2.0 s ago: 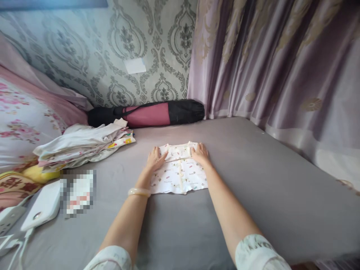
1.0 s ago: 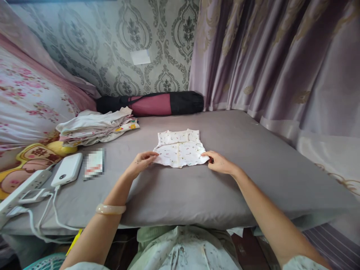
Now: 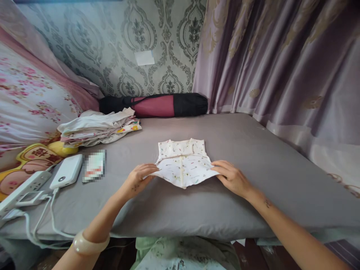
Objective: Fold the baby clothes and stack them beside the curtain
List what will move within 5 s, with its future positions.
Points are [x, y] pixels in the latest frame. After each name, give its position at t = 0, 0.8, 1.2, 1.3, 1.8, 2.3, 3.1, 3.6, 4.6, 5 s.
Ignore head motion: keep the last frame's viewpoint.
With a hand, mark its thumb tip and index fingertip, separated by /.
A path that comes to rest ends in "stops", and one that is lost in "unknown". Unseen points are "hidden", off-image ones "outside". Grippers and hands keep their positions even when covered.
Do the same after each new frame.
white patterned baby top: [183, 164] [182, 150] stops
left hand: [155, 174]/[160, 171] [160, 144]/[160, 147] [159, 144]/[157, 145] [158, 143]/[155, 143] [178, 148]/[178, 143] [179, 150]/[176, 144] [167, 149]/[159, 144] [170, 149]/[165, 144] [175, 150]/[171, 144] [180, 150]/[179, 144]
right hand: [217, 171]/[209, 170] [203, 142]/[203, 143] [206, 144]/[208, 142] [208, 144]/[209, 142] [180, 151]/[178, 143] [182, 149]/[183, 142] [197, 148]/[201, 142] [193, 147]/[197, 141] [188, 148]/[191, 142] [184, 148]/[185, 142]

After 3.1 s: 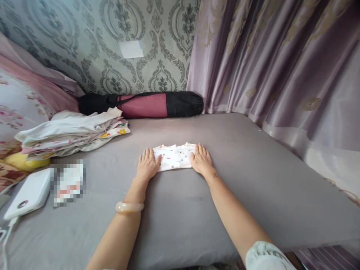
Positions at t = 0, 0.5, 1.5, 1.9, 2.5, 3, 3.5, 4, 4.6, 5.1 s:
left hand: [159, 156]/[151, 150] [163, 157]/[158, 150] [169, 157]/[164, 149] [175, 158]/[174, 150] [163, 151]/[167, 148] [154, 148]/[160, 151] [138, 147]/[147, 148] [134, 148]/[144, 149] [127, 147]/[137, 148] [160, 150]/[162, 148]
right hand: [193, 154]/[197, 146] [189, 154]/[193, 146] [183, 155]/[186, 147] [179, 155]/[180, 147] [173, 154]/[175, 146] [169, 155]/[172, 147] [161, 156]/[165, 148] [154, 157]/[158, 148] [143, 161]/[144, 152] [160, 162]/[159, 152]

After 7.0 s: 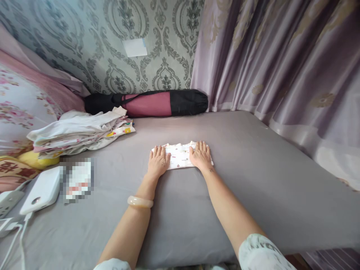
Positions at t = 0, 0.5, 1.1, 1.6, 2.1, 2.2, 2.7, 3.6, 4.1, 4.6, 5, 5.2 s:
white patterned baby top: [181, 156] [182, 156] [181, 144] [182, 165] stops
left hand: [169, 154]/[165, 148] [160, 150]/[162, 147] [158, 140]/[155, 136] [148, 179]/[162, 174] [175, 159]/[176, 150] [177, 161]/[177, 152] [179, 162]/[179, 152] [177, 162]/[175, 153] [169, 159]/[165, 151] [167, 158]/[164, 150] [165, 158]/[165, 153] [158, 153]/[162, 150]
right hand: [191, 147]/[198, 143] [200, 147]/[198, 145] [207, 136]/[204, 134] [216, 174]/[205, 176] [182, 161]/[180, 150] [180, 162]/[179, 151] [183, 162]/[182, 151] [190, 160]/[191, 150] [196, 157]/[200, 148] [192, 156]/[194, 147] [184, 159]/[186, 150] [175, 159]/[177, 150]

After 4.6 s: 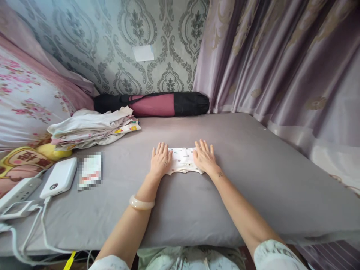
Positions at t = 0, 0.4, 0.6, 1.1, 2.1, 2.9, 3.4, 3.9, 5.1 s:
left hand: [171, 153]/[168, 146] [169, 153]/[169, 148] [163, 148]/[166, 146] [161, 147]/[164, 146] [153, 143]/[156, 143] [170, 153]/[173, 149] [180, 160]/[178, 151] [175, 157]/[170, 149] [166, 154]/[162, 156]
right hand: [194, 151]/[196, 143] [187, 154]/[189, 147] [179, 153]/[181, 146] [170, 155]/[172, 148] [154, 160]/[153, 150] [175, 156]/[177, 148] [184, 155]/[185, 148] [190, 152]/[197, 146] [204, 155]/[206, 156]

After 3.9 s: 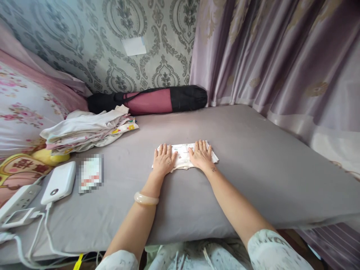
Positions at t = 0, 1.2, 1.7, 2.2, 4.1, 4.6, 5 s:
white patterned baby top: [183, 156] [185, 158] [226, 151] [269, 144] hidden [250, 144] [250, 144]
left hand: [176, 154]/[170, 146] [166, 152]/[162, 155] [213, 139]/[205, 143] [260, 142]/[251, 147] [221, 158]/[219, 160] [119, 136]/[120, 135] [48, 129]/[43, 127]
right hand: [190, 148]/[197, 142] [205, 151]/[206, 151] [244, 148]/[242, 148] [299, 136]/[297, 136] unknown

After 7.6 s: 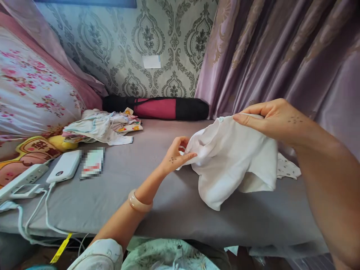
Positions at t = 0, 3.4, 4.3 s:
plain white baby shirt: [233, 157] [184, 133] [176, 115]
left hand: [196, 153]/[192, 143] [162, 91]/[159, 93] [125, 77]/[124, 68]

